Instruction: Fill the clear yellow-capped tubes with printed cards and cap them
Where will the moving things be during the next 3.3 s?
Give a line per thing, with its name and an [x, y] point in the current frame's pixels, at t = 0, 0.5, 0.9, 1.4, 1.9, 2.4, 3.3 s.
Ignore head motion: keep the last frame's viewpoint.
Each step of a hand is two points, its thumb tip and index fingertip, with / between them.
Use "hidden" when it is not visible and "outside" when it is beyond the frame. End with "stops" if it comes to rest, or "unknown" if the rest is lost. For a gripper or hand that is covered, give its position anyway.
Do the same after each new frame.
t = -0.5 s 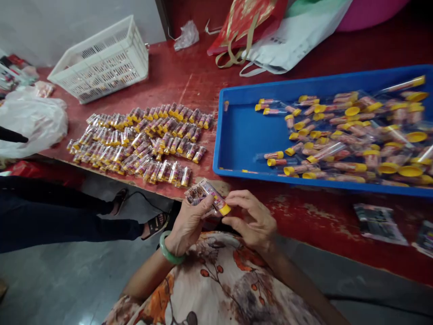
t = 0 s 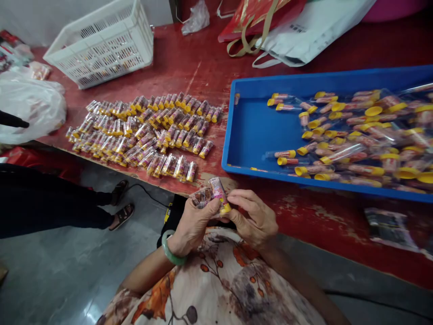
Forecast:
stack of printed cards: [201, 196] [201, 199] [202, 201] [200, 203] [189, 203] [180, 205] [163, 188]
clear yellow-capped tube: [220, 196] [219, 199] [219, 200] [215, 201] [200, 202] [186, 202] [187, 146]
left hand: [222, 199]/[222, 197] [221, 203]/[222, 203] [223, 206]/[222, 203] [220, 205]/[219, 203] [206, 204]/[209, 201] [193, 206]/[200, 201] [168, 177]/[178, 182]
right hand: [230, 207]/[227, 200] [230, 211]/[226, 204] [231, 212]/[224, 207] [227, 212]/[221, 207] [217, 211]/[212, 207] [207, 208]/[199, 205] [192, 133]/[199, 140]

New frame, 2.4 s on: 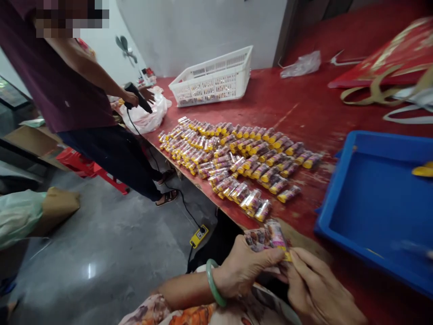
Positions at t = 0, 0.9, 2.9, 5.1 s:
stack of printed cards: [258, 238] [238, 209] outside outside
clear yellow-capped tube: [279, 242] [285, 185] [294, 188] [294, 188]
left hand: [286, 252]/[283, 247] [248, 202]/[256, 211] outside outside
right hand: [287, 260]/[281, 252] [281, 167]/[287, 177] unknown

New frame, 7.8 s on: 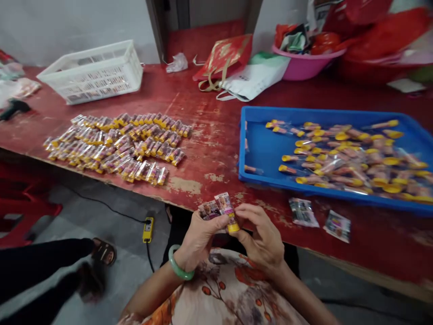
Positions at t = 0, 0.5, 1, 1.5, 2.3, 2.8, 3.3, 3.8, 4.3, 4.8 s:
stack of printed cards: [210, 210] [228, 213] [249, 216] [272, 220] [257, 211] [199, 203] [158, 211] [197, 201] [225, 196] [215, 196]
clear yellow-capped tube: [228, 214] [261, 203] [303, 222] [293, 223] [277, 212] [213, 199] [164, 175] [175, 174] stops
clear yellow-capped tube: hidden hidden hidden hidden hidden hidden hidden [292, 166] [256, 195] [255, 206]
right hand: [239, 228]/[240, 213] [262, 218]/[265, 209] [316, 253]/[313, 236] [308, 248]/[315, 237] [293, 237]/[292, 226] [210, 196]/[212, 187] [166, 169]/[174, 169] [291, 161]/[291, 161] [250, 202]/[254, 200] [249, 212]/[245, 202]

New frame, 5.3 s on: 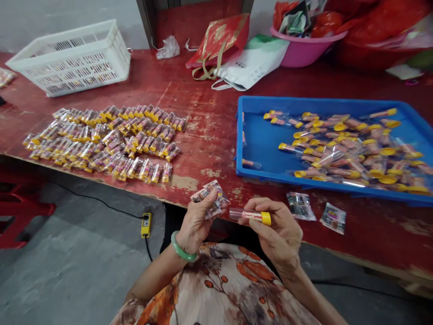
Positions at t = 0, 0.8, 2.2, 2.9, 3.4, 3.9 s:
stack of printed cards: [210, 199] [203, 201] [213, 209] [198, 206] [164, 200] [164, 212]
clear yellow-capped tube: [250, 216] [219, 199] [230, 203] [212, 200] [186, 168] [185, 126]
left hand: [217, 190]/[216, 191] [219, 193]/[218, 193] [233, 208]/[230, 208] [216, 205]/[217, 204] [173, 189]/[178, 194] [165, 203]/[174, 202]
right hand: [252, 220]/[258, 211] [228, 220]/[230, 206] [240, 216]/[234, 213] [227, 211]/[223, 203] [181, 160]/[186, 158] [178, 109]/[182, 111]

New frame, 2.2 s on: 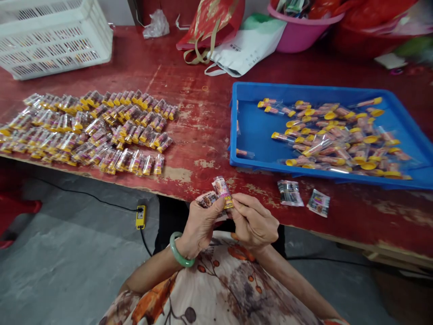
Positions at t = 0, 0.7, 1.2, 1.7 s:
stack of printed cards: [207, 200] [191, 198] [156, 194] [156, 205]
clear yellow-capped tube: [224, 193] [206, 191] [178, 159] [177, 115]
left hand: [227, 198]/[224, 198] [210, 196]/[210, 195] [164, 182]/[170, 187] [158, 196]/[167, 195]
right hand: [234, 206]/[227, 203] [221, 202]/[217, 194] [173, 151]/[178, 149] [168, 96]/[172, 98]

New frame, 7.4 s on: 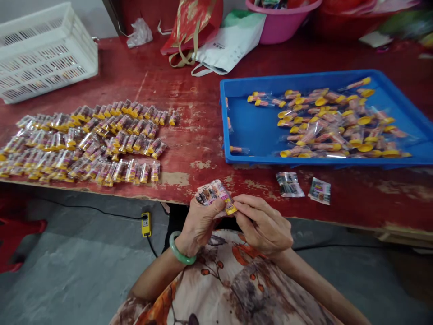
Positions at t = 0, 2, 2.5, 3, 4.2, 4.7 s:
stack of printed cards: [206, 195] hidden hidden [263, 188] [195, 188] [195, 195]
clear yellow-capped tube: [225, 198] [240, 188] [261, 193] [287, 199] [211, 186] [213, 188]
right hand: [240, 209]/[233, 205] [244, 204]/[246, 204] [262, 187]/[264, 173] [301, 184]/[290, 179] [216, 189]/[220, 168] [218, 203]/[212, 206]

